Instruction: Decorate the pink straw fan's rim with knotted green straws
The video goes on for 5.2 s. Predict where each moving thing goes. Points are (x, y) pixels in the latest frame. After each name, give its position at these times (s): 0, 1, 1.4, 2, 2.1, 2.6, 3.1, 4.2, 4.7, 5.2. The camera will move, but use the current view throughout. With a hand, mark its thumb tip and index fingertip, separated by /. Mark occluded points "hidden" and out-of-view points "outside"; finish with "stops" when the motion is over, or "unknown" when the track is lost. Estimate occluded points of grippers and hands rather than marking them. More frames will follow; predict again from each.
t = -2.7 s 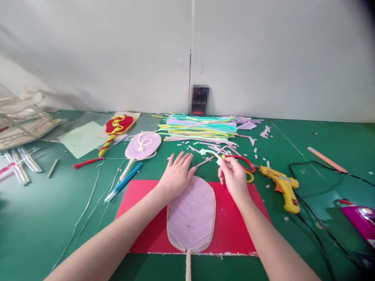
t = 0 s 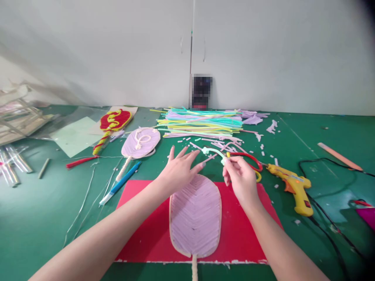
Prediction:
knotted green straw: (216, 151) (216, 150) (216, 150) (216, 150) (216, 150) (205, 160) (201, 166) (197, 178) stops
left hand: (203, 165)/(202, 154) (187, 147)/(185, 143) (191, 148)/(192, 143) (184, 147)/(192, 139) (183, 151)/(192, 139) (186, 165)/(190, 162) (191, 168)/(191, 180) (195, 181)/(198, 176) stops
right hand: (225, 159)/(225, 165) (226, 158)/(227, 164) (226, 158)/(226, 164) (225, 159)/(226, 165) (226, 159)/(226, 165) (216, 165)/(217, 172) (212, 170)/(214, 176) (203, 179)/(206, 187) (202, 182)/(206, 189) (202, 182)/(206, 189)

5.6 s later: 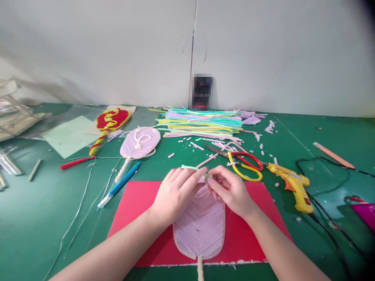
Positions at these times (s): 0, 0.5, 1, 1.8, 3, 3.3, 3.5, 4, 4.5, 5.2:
plain pink straw fan: (199, 218) (199, 218) (199, 218) (199, 218) (197, 204) (196, 201) (198, 196) (197, 198) stops
knotted green straw: (193, 168) (186, 163) (198, 162) (217, 148) (214, 150) (198, 164) (202, 160) (200, 161) stops
left hand: (199, 185)/(205, 171) (188, 166)/(192, 159) (196, 173)/(199, 167) (188, 170)/(187, 173) (183, 164)/(181, 169) (182, 159)/(182, 166) (189, 164)/(191, 159) (188, 164)/(187, 171) stops
right hand: (207, 179)/(208, 181) (208, 174)/(207, 166) (211, 171)/(209, 175) (227, 159)/(226, 160) (225, 165)/(224, 164) (213, 174)/(212, 174) (216, 170)/(214, 170) (218, 167)/(215, 172) (211, 171)/(211, 165) (212, 171)/(215, 170)

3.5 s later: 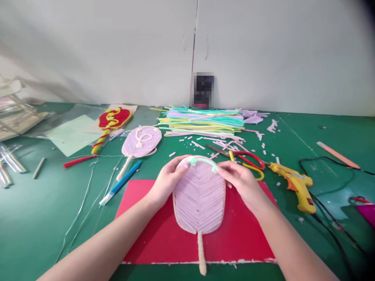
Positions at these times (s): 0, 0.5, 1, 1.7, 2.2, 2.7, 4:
left hand: (190, 163)/(192, 158) (189, 162)/(188, 170) (189, 162)/(187, 170) (189, 163)/(187, 169) (193, 168)/(190, 167) (191, 165)/(187, 169) (180, 158)/(191, 168)

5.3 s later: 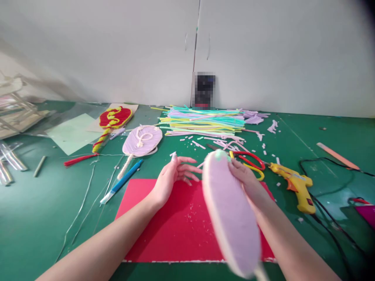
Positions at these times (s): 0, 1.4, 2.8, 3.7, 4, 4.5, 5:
plain pink straw fan: (230, 212) (201, 203) (200, 203) (200, 200) (199, 199) (202, 199) (206, 199)
knotted green straw: (219, 155) (202, 164) (202, 168) (202, 166) (201, 165) (203, 165) (203, 164)
left hand: (178, 154)/(195, 163) (188, 161)/(195, 163) (192, 165)/(187, 167) (190, 164)/(189, 163) (190, 163)/(187, 163) (193, 165)/(189, 168) (191, 163)/(194, 160)
right hand: (227, 163)/(223, 162) (215, 170)/(215, 170) (211, 175)/(213, 162) (211, 175)/(210, 165) (208, 180)/(215, 168) (213, 173)/(216, 170) (217, 168)/(217, 166)

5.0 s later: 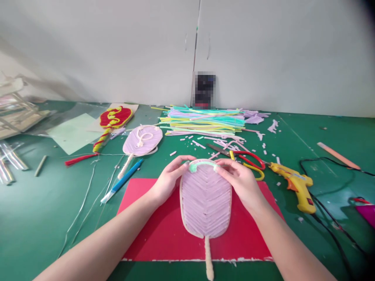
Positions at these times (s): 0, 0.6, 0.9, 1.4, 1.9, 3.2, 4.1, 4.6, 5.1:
plain pink straw fan: (206, 198) (206, 199) (207, 200) (211, 198) (212, 199) (215, 202) (215, 202) (213, 201) (209, 203)
knotted green straw: (203, 163) (204, 164) (204, 164) (206, 164) (206, 163) (207, 170) (206, 168) (208, 167) (206, 165)
left hand: (191, 163)/(194, 159) (193, 165)/(193, 161) (195, 166)/(192, 164) (196, 171)/(194, 173) (195, 169)/(192, 170) (201, 183)/(196, 185) (204, 187)/(199, 173) (202, 178)/(194, 175) (198, 170)/(189, 171)
right hand: (217, 167)/(217, 165) (223, 161)/(218, 162) (215, 169)/(217, 163) (220, 165)/(221, 164) stops

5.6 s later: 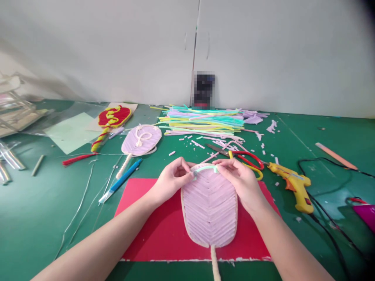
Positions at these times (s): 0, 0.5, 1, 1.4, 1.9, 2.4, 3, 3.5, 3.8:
plain pink straw fan: (209, 205) (210, 207) (211, 205) (211, 205) (211, 209) (209, 217) stops
knotted green straw: (205, 168) (205, 168) (205, 167) (205, 167) (203, 172) (200, 175) (205, 178) (200, 178) (200, 177)
left hand: (197, 174)/(189, 174) (197, 176)/(188, 175) (197, 171)/(191, 173) (198, 173)/(194, 168) (194, 181)/(200, 173) (195, 181)/(204, 175) (201, 186)/(209, 181) (194, 178)/(199, 176) (193, 178)/(200, 175)
right hand: (218, 166)/(220, 167) (216, 167)/(218, 167) (218, 167)/(220, 166) (218, 166)/(219, 166) (213, 169)/(214, 169) (208, 174)/(209, 173) (258, 166)/(252, 166) unknown

